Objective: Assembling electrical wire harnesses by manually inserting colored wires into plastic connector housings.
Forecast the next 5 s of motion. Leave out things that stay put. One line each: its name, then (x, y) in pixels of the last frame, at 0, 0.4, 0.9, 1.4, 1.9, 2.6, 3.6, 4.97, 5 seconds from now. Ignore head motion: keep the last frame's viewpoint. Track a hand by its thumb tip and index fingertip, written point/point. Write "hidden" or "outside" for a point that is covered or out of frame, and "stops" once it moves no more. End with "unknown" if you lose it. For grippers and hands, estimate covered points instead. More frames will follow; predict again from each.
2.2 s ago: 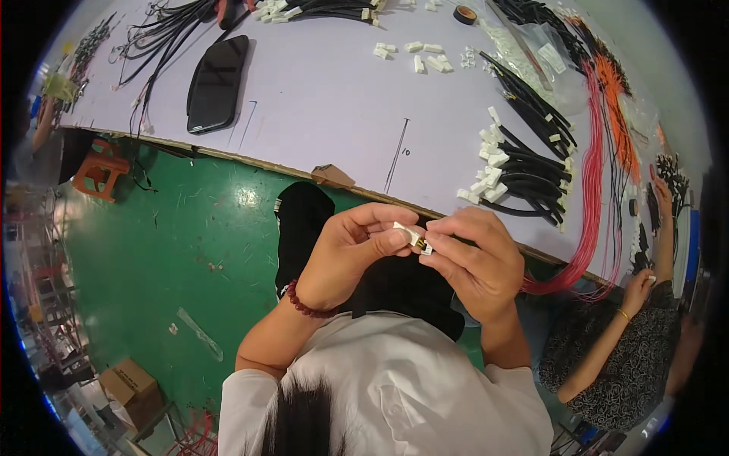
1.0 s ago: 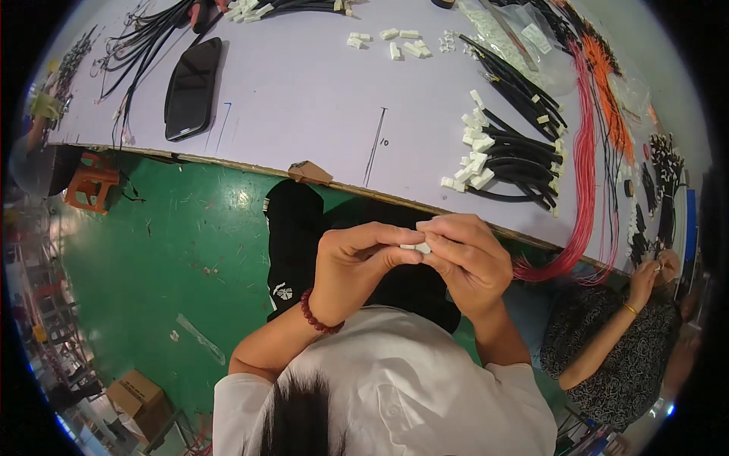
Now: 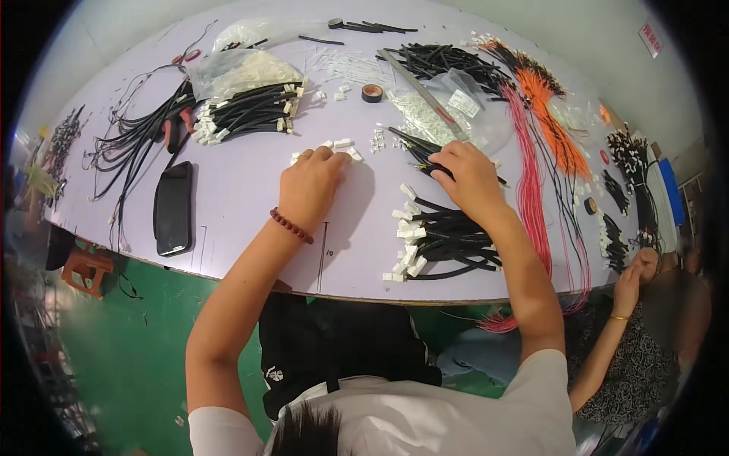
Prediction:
black sleeved cable: (439, 170) (439, 192) (481, 251) (369, 342) (372, 346) (354, 351) stops
left hand: (337, 176)/(345, 163) (324, 190)/(333, 175) (361, 298)/(377, 280) (349, 345)/(346, 337) (342, 352)/(342, 348) (343, 356)/(339, 353) (343, 350)/(341, 348) (318, 345)/(324, 331) (319, 346)/(324, 332)
right hand: (438, 174)/(438, 161) (443, 197)/(442, 189) (416, 290)/(417, 289) (375, 343)/(378, 340) (359, 352)/(358, 337) (361, 352)/(358, 347) (353, 355)/(356, 354) stops

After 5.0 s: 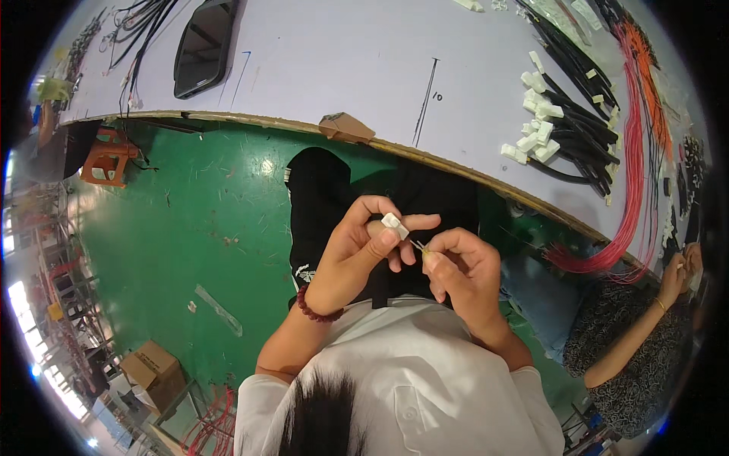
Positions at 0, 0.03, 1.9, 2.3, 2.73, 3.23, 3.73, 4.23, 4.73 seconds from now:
black sleeved cable: (424, 249) (424, 248) (461, 244) (462, 240) (465, 235) (500, 187) (500, 103) (486, 112) (448, 181)
white connector housing: (394, 226) (394, 227) (410, 242) (411, 226) (409, 224) (424, 159) (419, 63) (412, 85) (430, 181)
left hand: (390, 229)/(400, 211) (391, 230)/(400, 212) (418, 243)/(410, 238) (416, 236)/(419, 220) (417, 231)/(416, 219) (424, 163)/(427, 143) (414, 58)/(417, 59) (392, 77)/(406, 79) (402, 175)/(415, 159)
right hand: (430, 257)/(428, 259) (430, 257)/(429, 259) (435, 247)/(441, 241) (439, 247)/(439, 240) (434, 239)/(440, 233) (458, 181)/(462, 171) (504, 15)/(495, 9) (513, 11)/(512, 9) (453, 211)/(457, 197)

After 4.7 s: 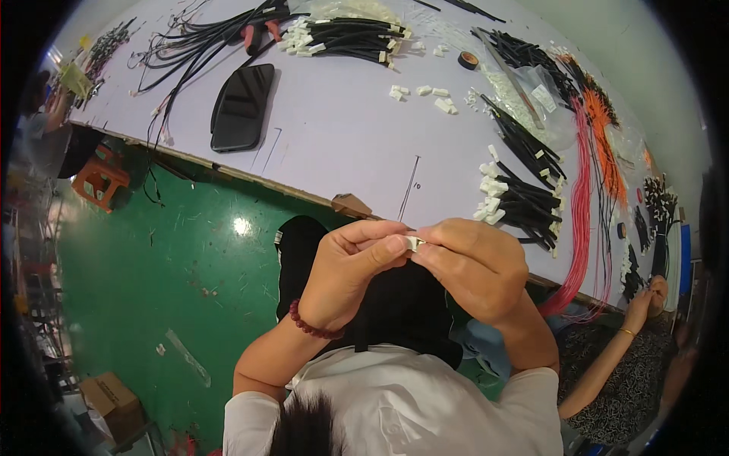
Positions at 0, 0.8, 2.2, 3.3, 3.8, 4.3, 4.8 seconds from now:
white connector housing: (411, 243) (420, 265) hidden hidden hidden hidden hidden
black sleeved cable: hidden hidden (502, 118) (445, 279) (435, 304) (416, 291) (429, 301)
white connector housing: hidden hidden hidden (398, 262) (376, 285) (372, 287) (367, 288)
left hand: (393, 239)/(401, 229) (408, 264)/(411, 249) (437, 121)/(441, 116) (431, 284)/(427, 258) (408, 299)/(406, 289) (404, 292)/(403, 288) (401, 294)/(400, 289)
right hand: (426, 261)/(428, 251) (425, 272)/(443, 267) (509, 131)/(512, 126) (459, 280)/(458, 273) (429, 311)/(428, 292) (421, 296)/(421, 292) (416, 300)/(416, 294)

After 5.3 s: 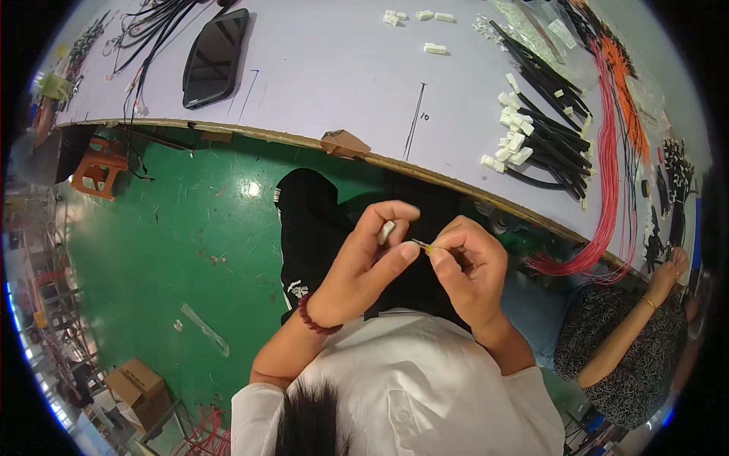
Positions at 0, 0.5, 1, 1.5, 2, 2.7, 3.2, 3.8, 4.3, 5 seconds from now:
black sleeved cable: (433, 250) (438, 255) (450, 269) (452, 260) (450, 256) (459, 231) (444, 207) (449, 212) (425, 275) (427, 222)
white connector housing: (386, 231) (399, 248) (412, 262) (407, 250) (399, 248) (398, 221) (379, 173) (403, 193) (407, 235) (417, 222)
left hand: (411, 245)/(416, 222) (394, 252)/(399, 220) (398, 264)/(413, 250) (403, 257)/(408, 243) (394, 251)/(399, 240) (403, 233)/(407, 215) (374, 176)/(382, 161) (398, 196)/(412, 184) (402, 233)/(414, 235) (409, 215)/(420, 200)
right hand: (434, 252)/(440, 258) (437, 256)/(438, 263) (435, 268)/(436, 270) (430, 262)/(431, 255) (424, 256)/(424, 251) (446, 231)/(442, 207) (484, 31)/(477, 25) (456, 136)/(460, 131) (417, 247)/(425, 232) (423, 248)/(436, 224)

